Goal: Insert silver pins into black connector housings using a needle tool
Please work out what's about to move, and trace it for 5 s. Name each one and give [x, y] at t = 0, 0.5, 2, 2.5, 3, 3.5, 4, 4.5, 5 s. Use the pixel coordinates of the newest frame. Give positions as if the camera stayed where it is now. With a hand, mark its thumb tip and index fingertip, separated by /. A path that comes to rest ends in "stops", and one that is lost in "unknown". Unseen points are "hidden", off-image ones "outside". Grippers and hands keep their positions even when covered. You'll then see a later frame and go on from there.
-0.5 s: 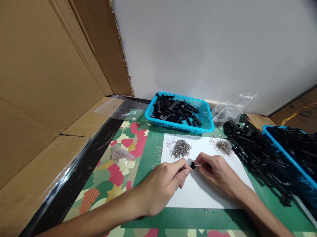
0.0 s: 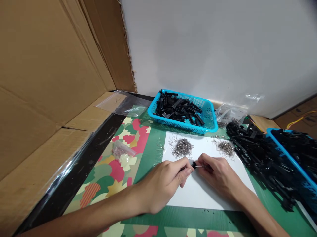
black connector housing: [193, 165] [194, 166] [194, 163] [195, 165] [193, 157] [193, 160] [189, 154] [191, 155] [192, 159]
thin metal needle tool: [199, 167] [198, 168] [205, 159] [208, 164] [229, 176] [223, 187] [213, 169] [213, 159] [213, 150]
left hand: [192, 169]/[187, 182] [193, 173]/[191, 183] [193, 167]/[188, 180] [194, 170]/[189, 182] [192, 170]/[188, 162] [197, 176]/[196, 159] [195, 167]/[194, 161] [195, 164]/[191, 172] [195, 171]/[192, 163]
right hand: [200, 165]/[201, 171] [199, 166]/[203, 175] [200, 159]/[199, 163] [202, 164]/[202, 168] [203, 165]/[200, 168] [199, 173]/[197, 175] [205, 164]/[202, 167] [212, 139]/[210, 141] [207, 138]/[206, 141]

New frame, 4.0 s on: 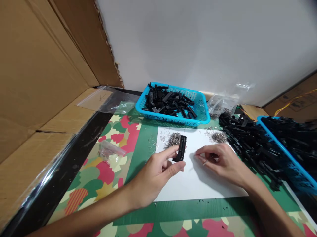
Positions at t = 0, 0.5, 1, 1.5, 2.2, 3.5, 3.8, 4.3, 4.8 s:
black connector housing: [181, 149] [183, 150] [184, 154] [183, 153] [177, 148] [181, 159] [174, 150] [173, 153] [177, 161]
thin metal needle tool: [206, 161] [206, 151] [206, 143] [206, 136] [199, 147] hidden [210, 167] [207, 164] [195, 154]
left hand: [187, 162]/[186, 155] [186, 160]/[184, 167] [187, 167]/[184, 158] [185, 167]/[183, 157] [179, 150]/[181, 144] [185, 169]/[182, 173] [180, 156]/[176, 163] [181, 158]/[180, 159] [183, 163]/[183, 170]
right hand: [198, 157]/[195, 160] [205, 131]/[202, 134] [200, 132]/[198, 135] [199, 138]/[199, 140] [191, 144]/[193, 149] [182, 168]/[182, 157] [183, 156]/[181, 162] [185, 157]/[188, 162] [192, 158]/[191, 163]

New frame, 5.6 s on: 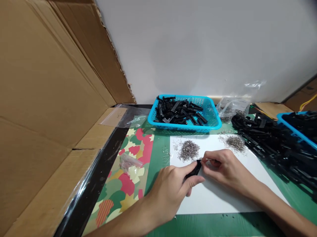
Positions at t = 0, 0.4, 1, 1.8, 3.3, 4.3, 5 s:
black connector housing: [195, 170] [195, 170] [195, 170] [195, 170] [194, 161] hidden hidden
thin metal needle tool: [210, 160] [208, 160] [225, 153] [210, 152] hidden hidden hidden
left hand: [204, 176]/[200, 181] [203, 175]/[199, 180] [203, 174]/[200, 181] [202, 175]/[200, 183] [195, 168]/[195, 153] [194, 172]/[201, 177] [193, 173]/[201, 173]
right hand: [206, 165]/[210, 172] [204, 166]/[213, 174] [220, 139]/[208, 156] [202, 157]/[203, 163] [206, 154]/[203, 154] [221, 114]/[220, 119] [206, 108]/[207, 108]

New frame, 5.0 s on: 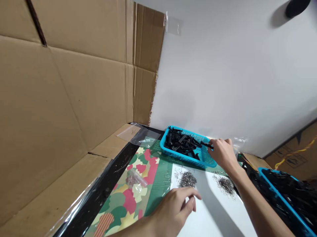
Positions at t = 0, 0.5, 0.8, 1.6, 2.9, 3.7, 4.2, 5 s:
black connector housing: [207, 145] [204, 188] [200, 184] [202, 184] [198, 182] [199, 182] [202, 185] [202, 185]
thin metal needle tool: hidden [219, 188] hidden hidden [220, 217] [227, 213] [225, 216] [223, 216]
left hand: [195, 199]/[201, 202] [201, 187]/[198, 190] [203, 193]/[197, 198] [203, 191]/[199, 198] [203, 190]/[199, 198] [200, 192]/[198, 177] [206, 198]/[202, 182] [203, 197]/[200, 179]
right hand: [208, 146]/[209, 146] [210, 191]/[207, 183] [224, 179]/[224, 185] [226, 184]/[222, 185] [205, 200]/[202, 197] [210, 196]/[208, 195] [208, 199]/[206, 198] [207, 199]/[203, 199]

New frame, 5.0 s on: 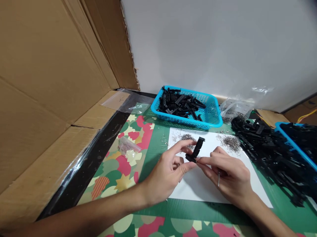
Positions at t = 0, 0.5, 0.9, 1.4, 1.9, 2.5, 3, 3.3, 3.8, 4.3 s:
black connector housing: [197, 149] [197, 150] [201, 152] [200, 152] [199, 152] [201, 153] [202, 157] [196, 162] [201, 165] [198, 166]
thin metal needle tool: [219, 178] [217, 175] [218, 172] [219, 184] [222, 180] [216, 173] [220, 168] [218, 161] [216, 151] [217, 151]
left hand: [197, 162]/[195, 143] [197, 162]/[195, 147] [199, 161]/[203, 153] [199, 162]/[198, 148] [199, 164]/[198, 151] [199, 162]/[202, 155] [199, 167]/[196, 152] [193, 167]/[196, 161] [193, 170]/[196, 168] [195, 170]/[195, 169]
right hand: [201, 162]/[197, 163] [201, 162]/[195, 165] [202, 162]/[197, 164] [204, 164]/[200, 167] [204, 165]/[199, 168] [203, 165]/[200, 166] [209, 159]/[204, 163] [205, 163]/[199, 163] [217, 141]/[210, 154] [207, 156]/[207, 157]

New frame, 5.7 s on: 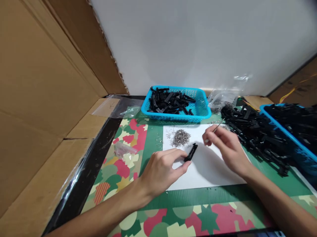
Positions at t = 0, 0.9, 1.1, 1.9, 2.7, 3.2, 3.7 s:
black connector housing: [191, 153] [187, 148] [187, 145] [190, 144] [188, 147] [192, 154] [198, 162]
thin metal needle tool: [217, 128] [221, 132] [219, 136] [206, 153] [204, 159] [215, 144] [208, 154]
left hand: [187, 161]/[187, 159] [191, 158]/[183, 156] [191, 155]/[190, 152] [191, 153]/[190, 159] [189, 156]/[191, 161] [191, 161]/[196, 152] [196, 172]/[202, 166]
right hand: [208, 134]/[207, 141] [215, 136]/[215, 140] [209, 137]/[210, 141] [193, 154]/[191, 157] [193, 159]/[191, 163] [205, 155]/[209, 157] [204, 157]/[207, 163]

